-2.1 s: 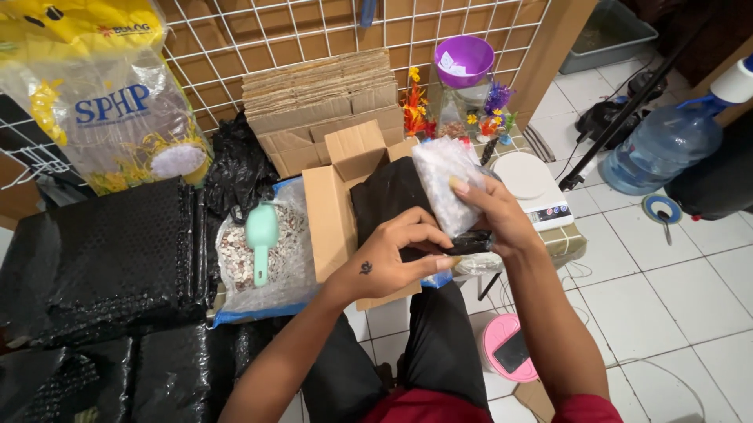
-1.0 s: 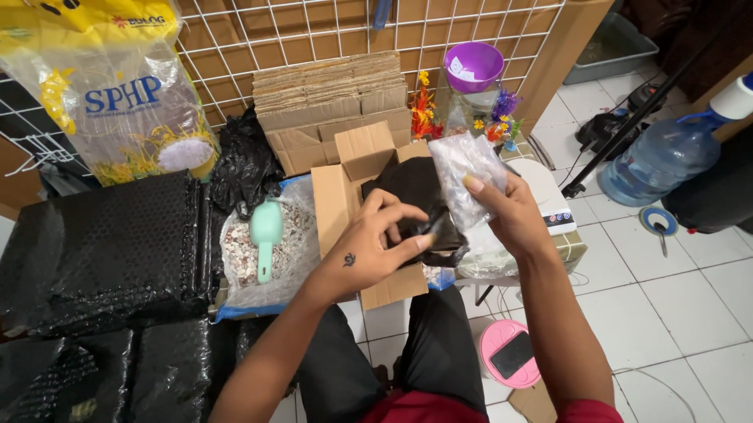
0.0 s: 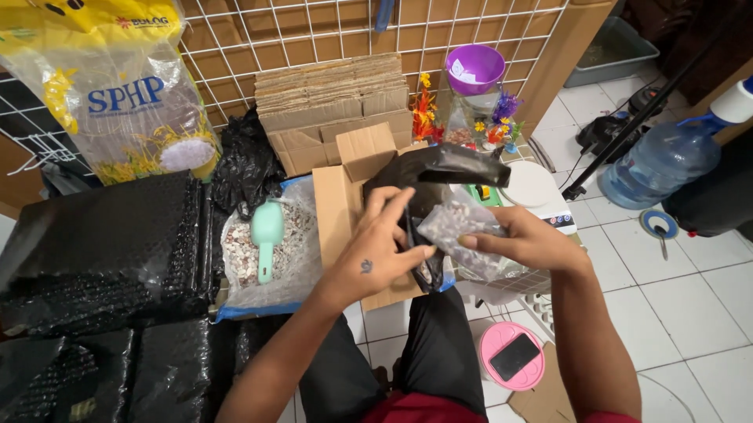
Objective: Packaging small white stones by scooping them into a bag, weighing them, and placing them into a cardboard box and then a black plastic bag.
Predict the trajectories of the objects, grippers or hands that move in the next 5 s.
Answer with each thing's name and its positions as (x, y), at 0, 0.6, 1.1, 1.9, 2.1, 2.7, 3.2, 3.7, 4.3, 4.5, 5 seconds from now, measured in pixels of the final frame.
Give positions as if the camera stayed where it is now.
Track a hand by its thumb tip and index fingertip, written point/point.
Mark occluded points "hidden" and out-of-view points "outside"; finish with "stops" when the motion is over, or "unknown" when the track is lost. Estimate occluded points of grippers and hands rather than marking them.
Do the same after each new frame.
clear packet of white stones: (459, 228) (482, 198) hidden hidden hidden hidden hidden hidden hidden hidden hidden
black plastic carrier bag: (426, 182) (423, 175) (434, 180) (447, 189) (450, 201) (446, 212) (451, 213) (441, 213) (414, 196) (388, 177) (377, 160)
left hand: (428, 252)/(409, 193) (436, 260)/(443, 187) (449, 273)/(499, 231) (453, 279)/(478, 243) (394, 198)/(374, 148) (403, 237)/(399, 199) (406, 239)/(399, 199) (394, 248)/(388, 204) (363, 223)/(364, 207) (337, 215)/(345, 200) (326, 213)/(335, 198)
right hand: (470, 243)/(470, 245) (486, 199)/(483, 202) (463, 220)/(456, 225) (457, 249)/(450, 248) (464, 251)/(457, 248) (471, 263)/(463, 255) (473, 261)/(464, 248) (452, 217)/(441, 196) (453, 212)/(437, 188) (474, 204)/(462, 197) (513, 158)/(506, 138)

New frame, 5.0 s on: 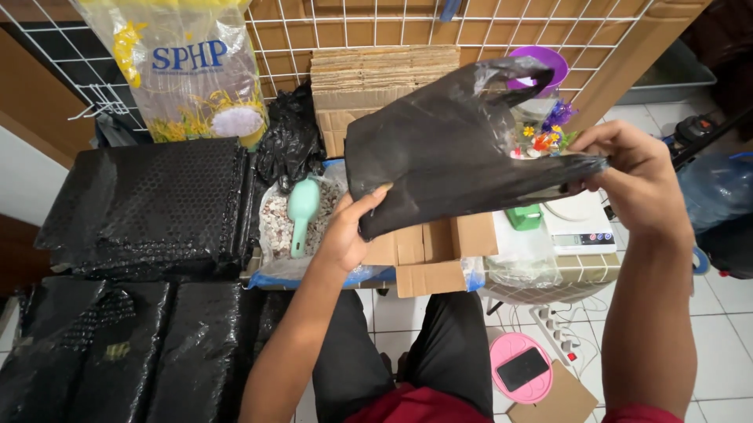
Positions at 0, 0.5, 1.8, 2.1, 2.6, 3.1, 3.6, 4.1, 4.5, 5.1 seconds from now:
black plastic carrier bag: (438, 153) (433, 142) (436, 141) (430, 149) (452, 140) (455, 137) (458, 135) (429, 143) (422, 145) (418, 160)
left hand: (376, 198)/(385, 184) (387, 198)/(395, 177) (387, 154)/(386, 144) (367, 150)/(373, 147) (380, 168)/(394, 165) (398, 192)/(422, 182) (396, 167)/(405, 166) (440, 190)/(427, 151) (450, 157)/(428, 142) (437, 116)/(429, 115)
right hand: (581, 169)/(578, 148) (605, 136)/(615, 112) (459, 175)/(432, 172) (448, 182)/(434, 180) (458, 191)/(443, 187) (453, 188)/(437, 165) (453, 193)/(443, 165) (424, 213)/(427, 176) (420, 223)/(412, 195) (418, 243)/(411, 208)

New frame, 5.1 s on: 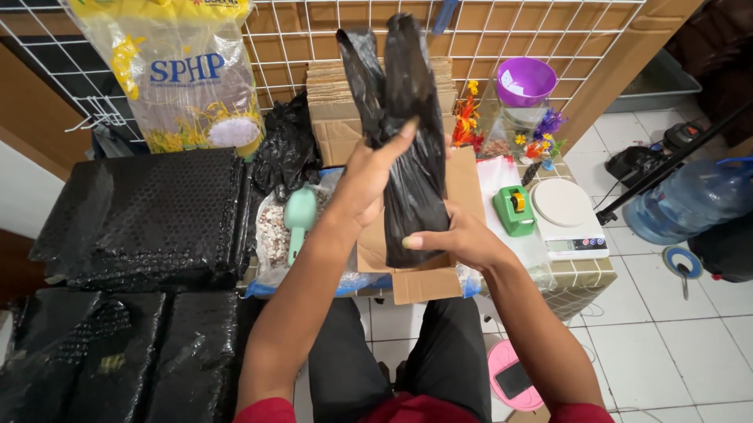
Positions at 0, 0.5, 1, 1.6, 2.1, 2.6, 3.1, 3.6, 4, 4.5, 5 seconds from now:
black plastic carrier bag: (412, 165) (403, 182) (425, 200) (442, 176) (432, 165) (420, 184) (419, 184) (422, 190) (422, 195) (422, 211) (420, 209)
open cardboard box: (424, 235) (424, 235) (424, 235) (424, 235) (424, 235) (424, 235) (424, 235) (424, 235) (424, 208) stops
left hand: (428, 121)/(422, 121) (354, 88)/(311, 50) (414, 187)/(454, 159) (437, 210)/(433, 217) (415, 198)/(421, 205) (399, 206)/(404, 210) (394, 206)/(401, 209) (368, 217)/(344, 201) (391, 235)/(381, 208) (398, 231)/(377, 211) (404, 233)/(379, 212)
right hand: (414, 246)/(407, 212) (425, 250)/(414, 238) (430, 243)/(419, 227) (449, 172)/(439, 156) (411, 176)/(412, 160) (394, 229)/(410, 189) (404, 197)/(412, 191) (433, 208)/(437, 213) (426, 214)/(427, 221) (431, 248)/(433, 246) (434, 231)/(429, 231)

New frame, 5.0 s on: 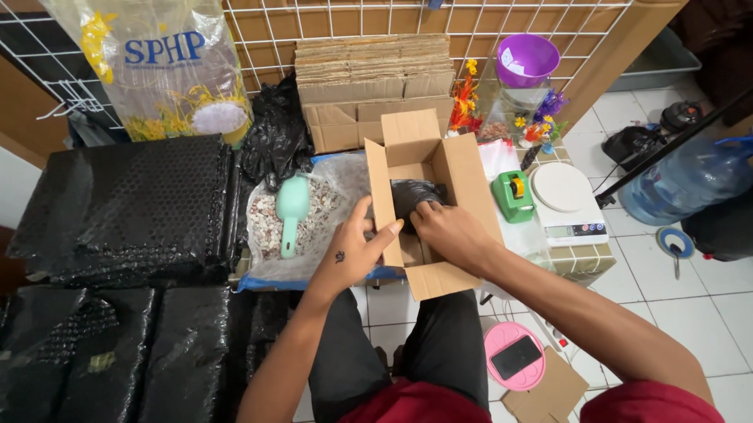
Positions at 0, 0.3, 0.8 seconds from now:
right hand: (429, 220)/(424, 221) (415, 214)/(423, 209) (407, 227)/(403, 210)

